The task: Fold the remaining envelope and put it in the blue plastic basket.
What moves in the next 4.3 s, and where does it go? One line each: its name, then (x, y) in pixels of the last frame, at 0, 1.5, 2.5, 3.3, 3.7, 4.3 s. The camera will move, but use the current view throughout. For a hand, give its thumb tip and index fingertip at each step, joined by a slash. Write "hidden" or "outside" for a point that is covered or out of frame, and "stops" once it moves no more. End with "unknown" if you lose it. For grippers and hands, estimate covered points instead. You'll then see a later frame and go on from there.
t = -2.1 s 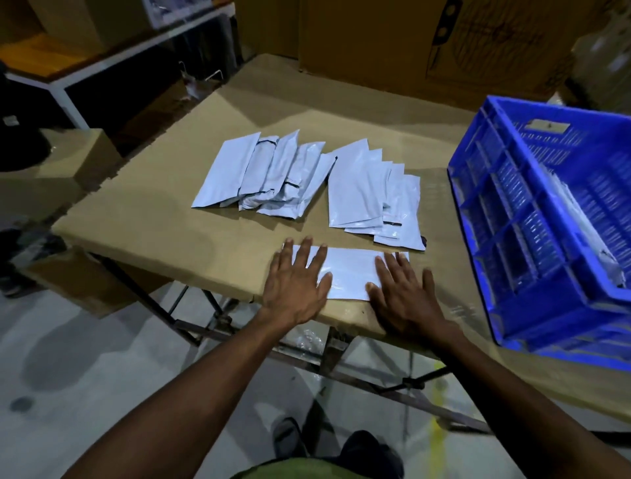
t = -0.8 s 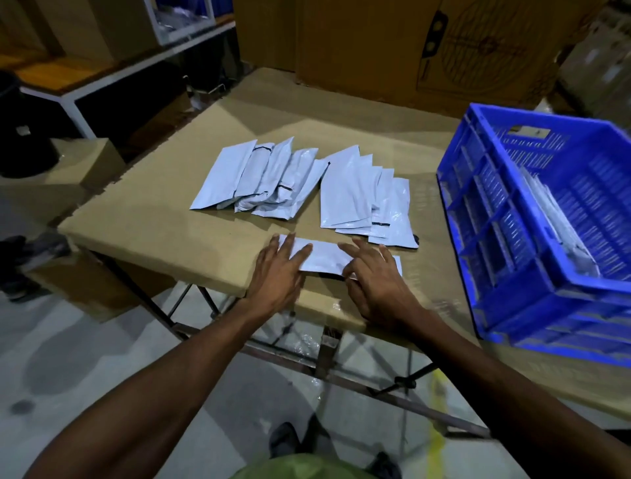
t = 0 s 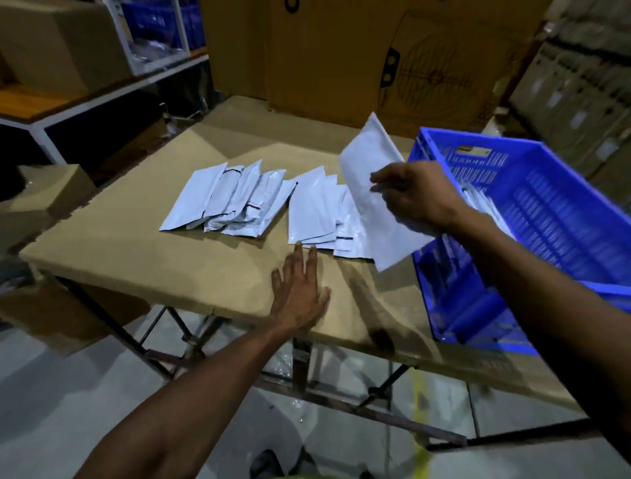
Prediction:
white plastic envelope: (385, 193) (521, 242) (520, 210) hidden hidden hidden
white plastic envelope: (310, 206) (310, 206) (310, 206) (310, 206) (303, 207) (296, 231)
left hand: (328, 286)/(310, 246) (399, 285)/(384, 268) (317, 280)/(306, 259) (293, 269)/(284, 251) (292, 270)/(282, 250) (279, 273)/(284, 245)
right hand: (392, 189)/(376, 177) (503, 249)/(501, 235) (371, 179)/(366, 168) (343, 240)/(325, 224) (343, 241)/(330, 238) (304, 265)/(300, 260)

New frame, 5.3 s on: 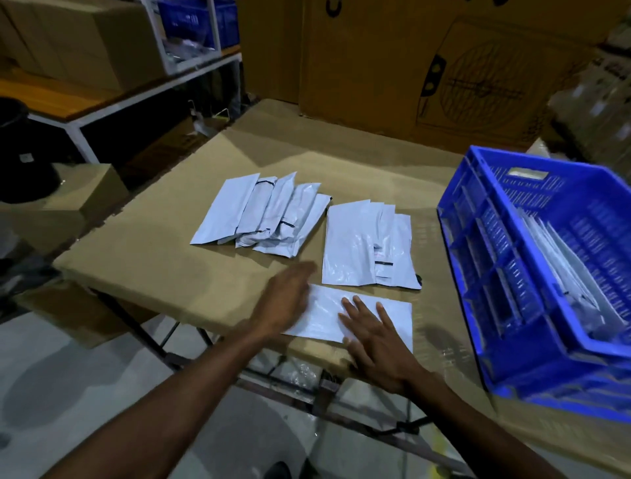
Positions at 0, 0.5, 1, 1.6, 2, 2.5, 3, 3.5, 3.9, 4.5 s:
white plastic envelope: (349, 318) (341, 316) (345, 318) (344, 318) (341, 318) (344, 319) (347, 315) (353, 302) (356, 280) (547, 192)
left hand: (302, 290)/(312, 269) (350, 320)/(350, 296) (319, 316)/(320, 283) (315, 315)/(316, 282) (338, 311)/(347, 294) (325, 316)/(322, 285) (325, 319)/(320, 288) (312, 302)/(332, 289) (316, 295)/(297, 259) (409, 323)/(397, 284)
right hand: (345, 337)/(339, 308) (359, 327)/(365, 298) (362, 329)/(367, 299) (350, 328)/(353, 297) (361, 322)/(364, 304) (362, 329)/(371, 296) (363, 334)/(361, 334) (353, 343)/(342, 340) (386, 299)/(369, 292) (549, 192)/(546, 182)

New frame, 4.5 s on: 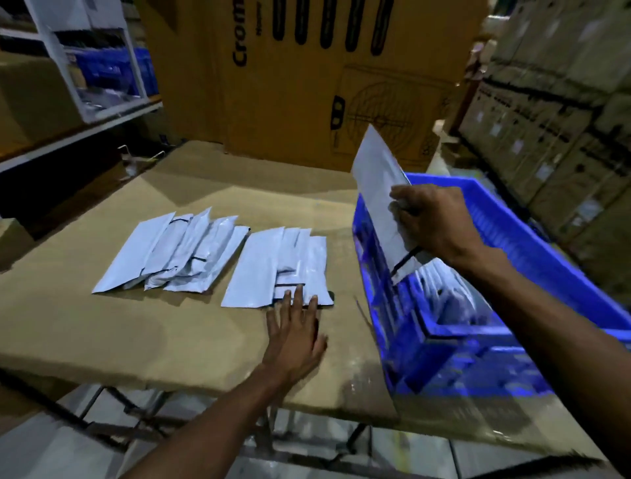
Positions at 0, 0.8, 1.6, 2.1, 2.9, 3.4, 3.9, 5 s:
white plastic envelope: (391, 204) (477, 267) (466, 258) hidden hidden hidden hidden hidden
white plastic envelope: (255, 268) (255, 268) (255, 268) (255, 268) (241, 311) (252, 333) (250, 334) (256, 337)
left hand: (323, 339)/(310, 302) (353, 322)/(338, 291) (295, 324)/(285, 297) (266, 306)/(246, 279) (194, 348)/(223, 320) (174, 345)/(199, 327) (260, 326)/(264, 308) (213, 337)/(218, 307)
right hand: (399, 204)/(396, 196) (482, 271)/(476, 266) (348, 227)/(349, 225) (291, 300)/(283, 288) (271, 307)/(263, 303) (259, 362)/(253, 339) (263, 347)/(263, 327) (220, 345)/(230, 318)

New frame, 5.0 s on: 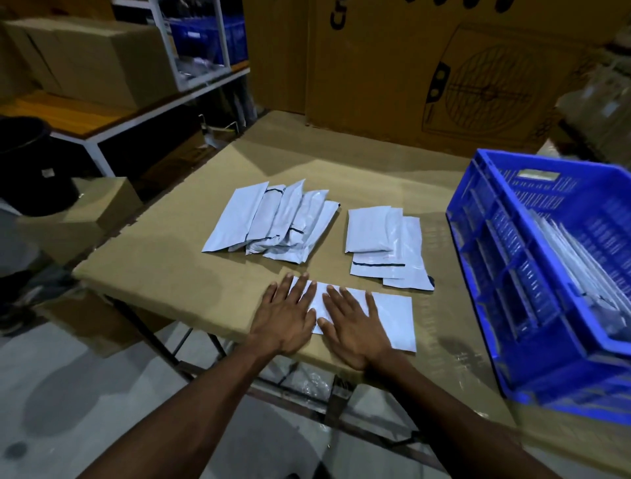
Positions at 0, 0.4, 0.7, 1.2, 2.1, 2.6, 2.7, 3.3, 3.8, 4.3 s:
white plastic envelope: (352, 315) (346, 313) (344, 311) (346, 312) (348, 301) (357, 296) (360, 290) (514, 205) outside outside
left hand: (314, 309)/(313, 280) (311, 308)/(312, 280) (350, 309)/(354, 285) (320, 309)/(320, 282) (334, 322)/(330, 286) (328, 304)/(336, 281) (329, 298)/(324, 264) (404, 310)/(393, 266) (442, 316)/(429, 291) (446, 311)/(430, 285)
right hand: (323, 318)/(326, 293) (372, 321)/(375, 293) (358, 319)/(357, 300) (366, 321)/(368, 294) (369, 316)/(367, 315) (374, 340)/(358, 327) (379, 318)/(368, 311) (527, 214)/(509, 194) outside/(617, 199) (628, 280)/(604, 266)

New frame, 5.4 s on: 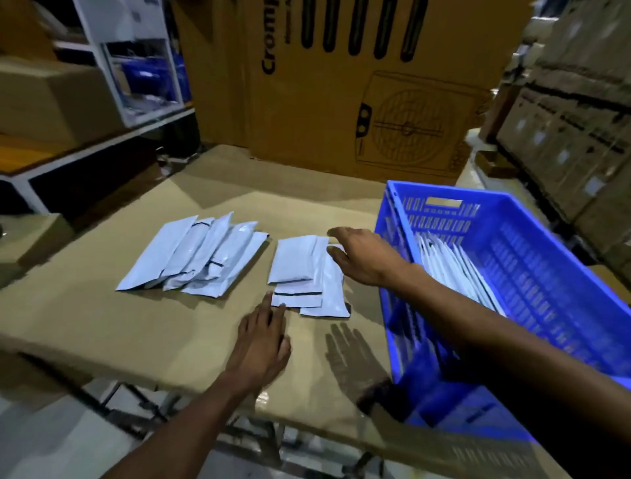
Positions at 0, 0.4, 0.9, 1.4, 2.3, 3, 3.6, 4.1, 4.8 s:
small white plastic envelope: (293, 260) (293, 260) (289, 257) (292, 258) (269, 337) (265, 341) (265, 344) stops
left hand: (284, 340)/(280, 311) (260, 330)/(256, 308) (260, 325)/(255, 302) (260, 326)/(253, 307) (233, 346)/(252, 320) (237, 359)/(256, 334) (261, 335)/(266, 323) (259, 349)/(264, 318) (245, 356)/(260, 323)
right hand: (331, 247)/(332, 232) (311, 286)/(303, 274) (312, 289)/(304, 284) (297, 283)/(298, 266) (291, 339)/(268, 306) (256, 366)/(268, 325) (268, 344)/(269, 331) (266, 348)/(273, 322) (273, 359)/(273, 323)

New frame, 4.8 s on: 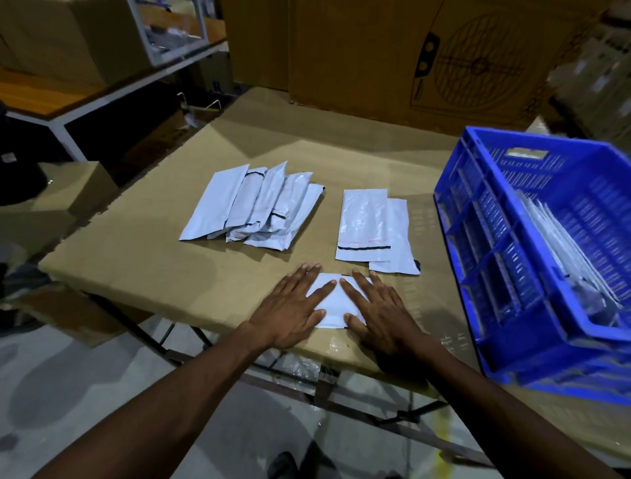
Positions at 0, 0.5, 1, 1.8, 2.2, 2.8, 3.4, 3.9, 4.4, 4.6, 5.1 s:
small white plastic envelope: (337, 301) (335, 300) (336, 301) (338, 299) (336, 299) (342, 298) (339, 286) (340, 278) (453, 194) (520, 164) outside
left hand: (322, 309)/(332, 277) (302, 310)/(313, 276) (302, 311)/(314, 275) (333, 299)/(333, 276) (325, 307)/(329, 276) (324, 304)/(329, 274) (310, 307)/(331, 280) (326, 296)/(306, 246) (383, 300)/(368, 256) (407, 298)/(392, 257) (435, 301)/(421, 267)
right hand: (348, 313)/(345, 278) (363, 310)/(354, 280) (331, 303)/(334, 279) (347, 307)/(349, 278) (350, 311)/(350, 277) (348, 324)/(348, 319) (352, 314)/(339, 305) (362, 316)/(355, 309) (458, 213)/(446, 194) (528, 185)/(513, 164) outside/(611, 208)

